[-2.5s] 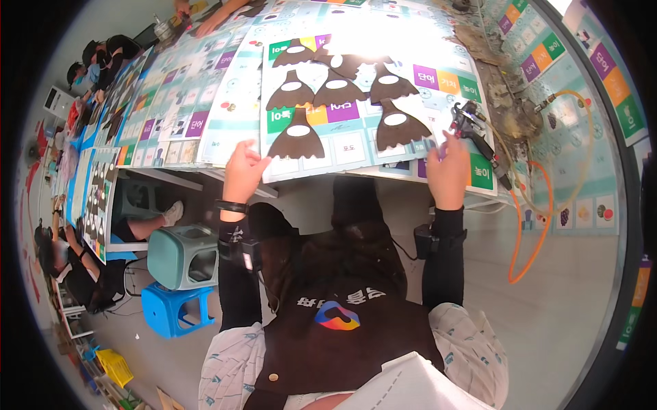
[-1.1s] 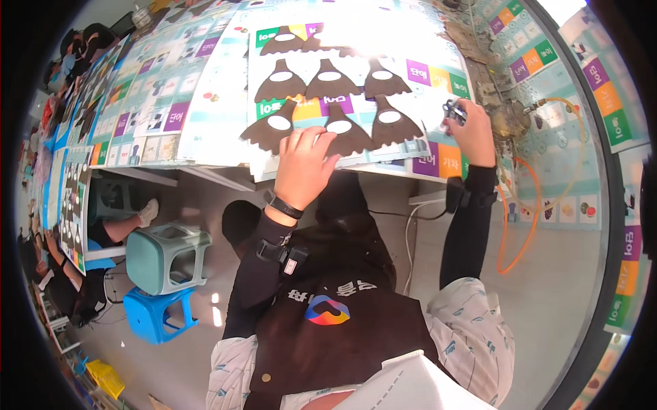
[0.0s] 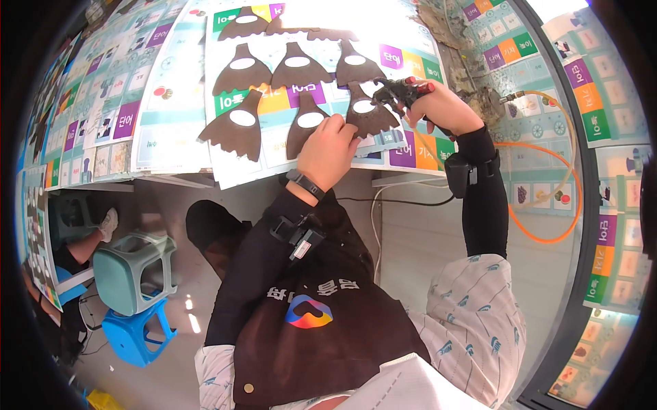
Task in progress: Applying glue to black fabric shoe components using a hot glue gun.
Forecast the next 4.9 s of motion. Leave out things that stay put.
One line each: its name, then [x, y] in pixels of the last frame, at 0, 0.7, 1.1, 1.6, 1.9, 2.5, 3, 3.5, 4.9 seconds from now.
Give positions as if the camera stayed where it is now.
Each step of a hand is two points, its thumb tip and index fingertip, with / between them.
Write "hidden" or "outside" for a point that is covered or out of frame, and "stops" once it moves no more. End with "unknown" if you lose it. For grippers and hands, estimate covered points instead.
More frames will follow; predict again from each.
black and red glue gun with hoses: [400, 93] [394, 97] [404, 94] [395, 90] [395, 87] [396, 96] [406, 98] [393, 94] [344, 100]
left hand: [356, 142]/[354, 131] [355, 141]/[353, 134] [355, 141]/[352, 135] [355, 141]/[352, 135] [355, 142]/[352, 135] [355, 141]/[351, 134] [353, 142]/[352, 132] [309, 139]/[306, 124] [280, 158]/[275, 144]
right hand: [413, 112]/[405, 109] [415, 118]/[418, 117] [423, 116]/[428, 116] [417, 113]/[422, 113] [413, 108]/[420, 111] [419, 120]/[414, 116] [424, 118]/[422, 117] [413, 115]/[394, 103] [374, 123]/[374, 118]

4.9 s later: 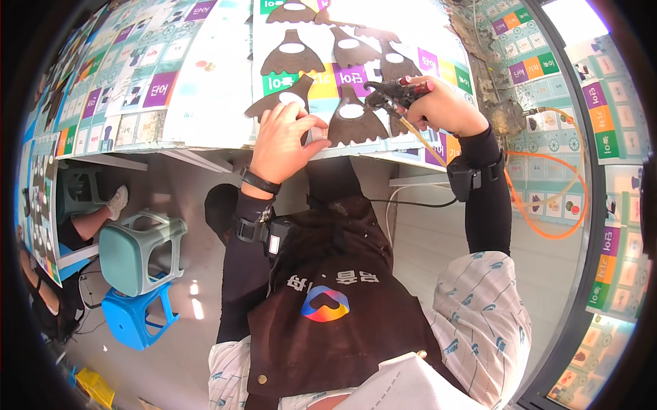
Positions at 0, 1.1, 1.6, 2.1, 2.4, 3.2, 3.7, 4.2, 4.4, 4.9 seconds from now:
black and red glue gun with hoses: [394, 96] [380, 99] [405, 93] [321, 74] [304, 84] [326, 73] [320, 71] [314, 73] [322, 68] [313, 84]
black fabric shoe piece with white oval: [285, 102] [294, 109] [287, 110] [297, 113] stops
left hand: [324, 144]/[321, 130] [297, 116]/[295, 106] [267, 126]/[255, 103] [277, 125]/[265, 114] stops
right hand: [419, 122]/[419, 117] [410, 128]/[414, 122] [424, 119]/[411, 106] [345, 97]/[336, 84] [339, 103]/[339, 102] [357, 95]/[362, 95] [346, 90]/[355, 94] [341, 91]/[347, 93] [350, 92]/[335, 76] [348, 104]/[344, 98]

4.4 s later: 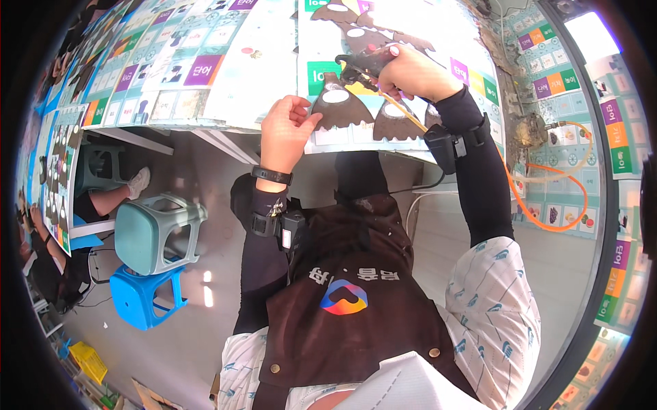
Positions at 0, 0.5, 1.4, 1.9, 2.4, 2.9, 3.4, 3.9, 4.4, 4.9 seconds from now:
black and red glue gun with hoses: [365, 67] [357, 80] [465, 36] [475, 34] [477, 26] [488, 31] [478, 34] [370, 7] [345, 15] [343, 21]
black fabric shoe piece with white oval: [359, 38] [359, 38] [387, 38] [375, 34] [372, 38] [354, 38] [346, 43] [335, 51] stops
left hand: [319, 117]/[307, 108] [317, 115]/[307, 106] [347, 61]/[328, 47] [357, 42]/[347, 36] [339, 51]/[331, 44] [338, 45]/[325, 36] [332, 49]/[319, 38] [315, 59]/[295, 66] [320, 64]/[305, 72] [319, 65]/[304, 71]
right hand: [391, 91]/[376, 75] [389, 101]/[385, 96] [479, 59]/[464, 49] [487, 59]/[481, 59] [480, 58]/[471, 48] [497, 70]/[486, 55] [481, 63]/[476, 60] [397, 33]/[383, 28] [363, 28]/[363, 30] [361, 32]/[362, 35]

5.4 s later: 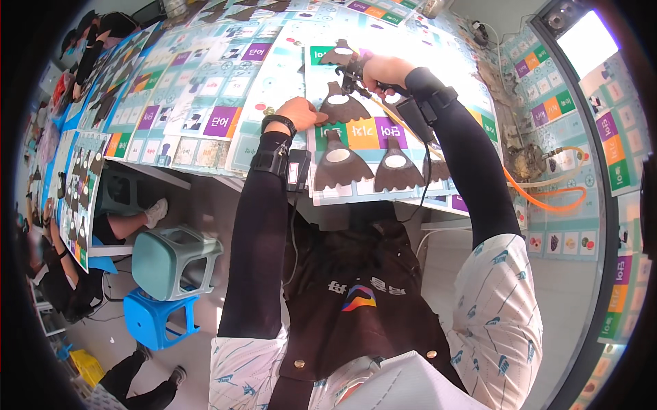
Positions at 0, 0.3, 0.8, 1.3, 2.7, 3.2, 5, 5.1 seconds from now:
black and red glue gun with hoses: [354, 75] [357, 75] [341, 80] [360, 77] [350, 72] [399, 68] [392, 86] [393, 84]
black fabric shoe piece with white oval: [401, 104] [401, 104] [401, 104] [401, 104] [401, 104] [401, 104] [387, 111] [387, 112]
left hand: [327, 116]/[314, 122] [325, 118]/[313, 123] [325, 117]/[312, 121] [324, 119]/[313, 122] [324, 117]/[310, 121] [321, 117]/[308, 123] [362, 126]/[358, 129] [362, 126]/[358, 129]
right hand: [371, 84]/[373, 87] [373, 83]/[375, 86] [360, 87]/[361, 91] [378, 85]/[379, 88] [366, 82]/[366, 85] [416, 90]/[412, 89] [409, 96]/[405, 95] [410, 96]/[407, 95]

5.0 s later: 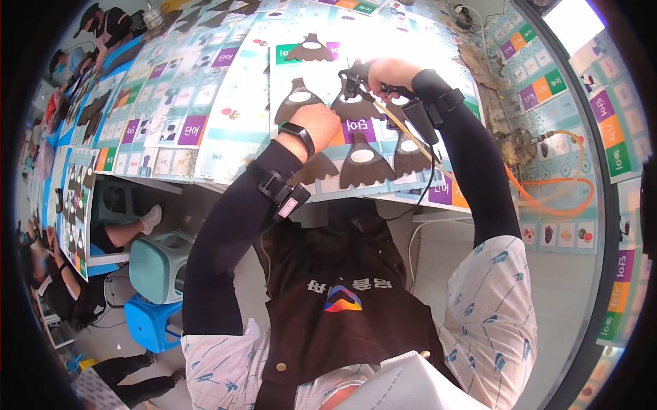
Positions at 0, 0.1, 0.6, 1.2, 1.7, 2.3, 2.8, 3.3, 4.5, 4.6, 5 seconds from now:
black and red glue gun with hoses: [357, 78] [358, 75] [367, 77] [369, 81] [356, 80] [355, 75] [366, 70] [432, 73] [422, 84] [421, 84] [427, 82]
left hand: [331, 122]/[328, 125] [331, 122]/[327, 125] [330, 122]/[327, 125] [326, 123]/[328, 123] [324, 124]/[330, 121] [322, 125]/[329, 123] [323, 126]/[330, 122] [289, 105]/[300, 100] [224, 141]/[225, 137] stops
right hand: [375, 86]/[373, 86] [377, 86]/[374, 86] [386, 86]/[380, 81] [388, 90]/[379, 81] [376, 91]/[374, 90] [373, 85]/[370, 84] [380, 81]/[379, 83] [444, 89]/[444, 93] [436, 98]/[438, 99] stops

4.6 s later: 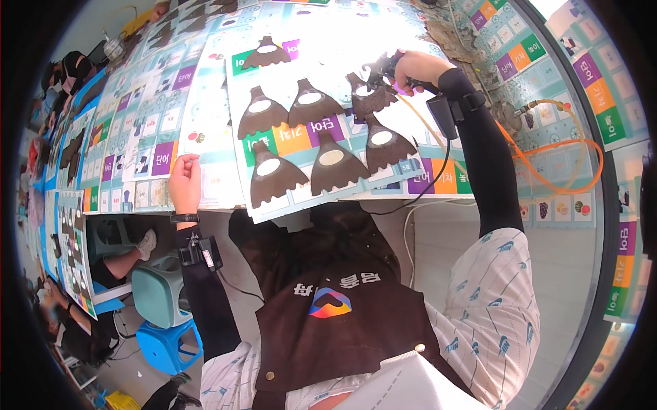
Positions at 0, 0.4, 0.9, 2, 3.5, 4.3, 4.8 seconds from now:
black and red glue gun with hoses: [385, 69] [391, 66] [386, 70] [373, 69] [393, 14] [382, 18] [381, 18]
right hand: [404, 82]/[405, 81] [407, 80]/[406, 78] [403, 85]/[402, 83] [392, 82]/[390, 80] [407, 28]/[400, 31] [393, 26]/[388, 26] [393, 29]/[390, 33]

